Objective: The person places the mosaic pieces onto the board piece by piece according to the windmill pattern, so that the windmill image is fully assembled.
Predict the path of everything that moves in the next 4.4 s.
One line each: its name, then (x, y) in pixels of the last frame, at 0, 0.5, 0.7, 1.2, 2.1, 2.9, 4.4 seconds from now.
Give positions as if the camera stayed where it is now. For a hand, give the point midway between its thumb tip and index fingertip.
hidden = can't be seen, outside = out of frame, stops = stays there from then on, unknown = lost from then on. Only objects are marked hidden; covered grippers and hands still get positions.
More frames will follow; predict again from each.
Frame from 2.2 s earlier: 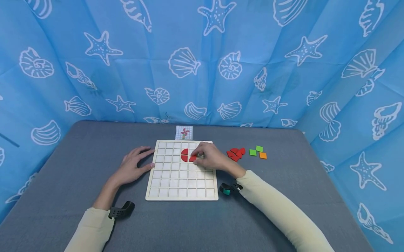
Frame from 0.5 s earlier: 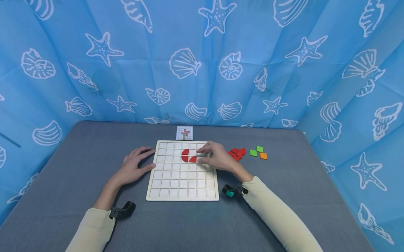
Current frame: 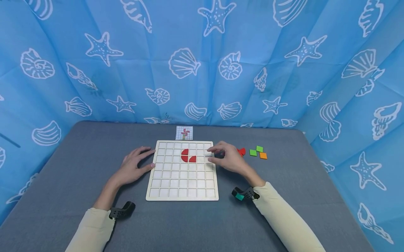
red quarter-circle mosaic piece: (235, 159) (235, 159) (235, 159) (235, 159) (235, 159) (236, 159) (227, 154)
right hand: (212, 156) (223, 156) (228, 156) (238, 157) (239, 161) (240, 161) (229, 156)

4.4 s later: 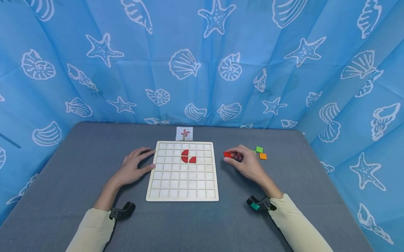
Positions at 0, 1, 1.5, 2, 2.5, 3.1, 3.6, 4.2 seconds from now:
red quarter-circle mosaic piece: (227, 155) (207, 155) (202, 158) stops
right hand: (229, 157) (209, 158) (204, 160) (202, 160) (202, 161) (205, 159) (213, 157) (223, 155)

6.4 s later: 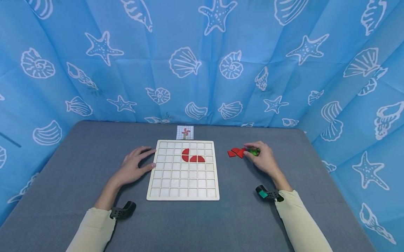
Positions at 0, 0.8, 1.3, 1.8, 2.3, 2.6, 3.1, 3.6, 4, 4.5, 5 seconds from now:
red quarter-circle mosaic piece: (244, 149) (244, 152) (245, 153) (245, 152) (238, 151) (231, 151) (215, 155) (199, 159) (190, 164) (185, 165) (185, 165)
right hand: (249, 149) (247, 152) (246, 153) (246, 153) (239, 153) (232, 153) (216, 157) (201, 161) (190, 166) (186, 168) (185, 168)

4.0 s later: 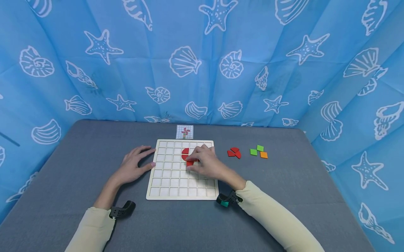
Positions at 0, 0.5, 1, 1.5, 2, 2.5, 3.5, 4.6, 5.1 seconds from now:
right hand: (190, 166) (185, 168) (184, 168) (184, 167) (184, 167) (185, 167) (203, 160) (229, 150) (241, 150)

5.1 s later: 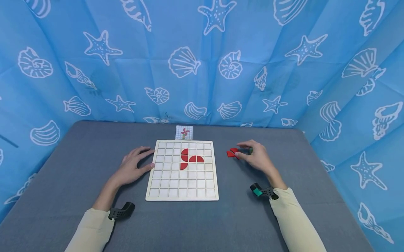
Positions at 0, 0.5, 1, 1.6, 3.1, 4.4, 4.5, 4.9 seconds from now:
red quarter-circle mosaic piece: (238, 155) (238, 155) (238, 154) (238, 155) (237, 157) (234, 155) (232, 154) (225, 154)
right hand: (240, 150) (243, 152) (242, 153) (241, 154) (241, 158) (238, 156) (236, 156) (229, 156)

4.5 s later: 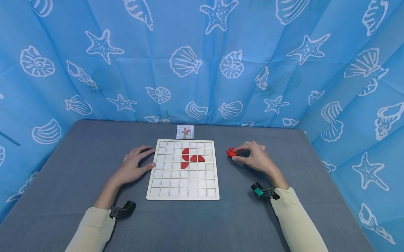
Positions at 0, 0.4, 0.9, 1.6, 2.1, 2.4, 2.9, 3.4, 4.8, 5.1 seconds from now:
red quarter-circle mosaic piece: (233, 154) (226, 154) (213, 157) (196, 162) (184, 163) (178, 164) stops
right hand: (237, 156) (230, 156) (218, 160) (200, 165) (188, 165) (182, 167) (180, 167) (180, 167) (190, 161) (195, 161)

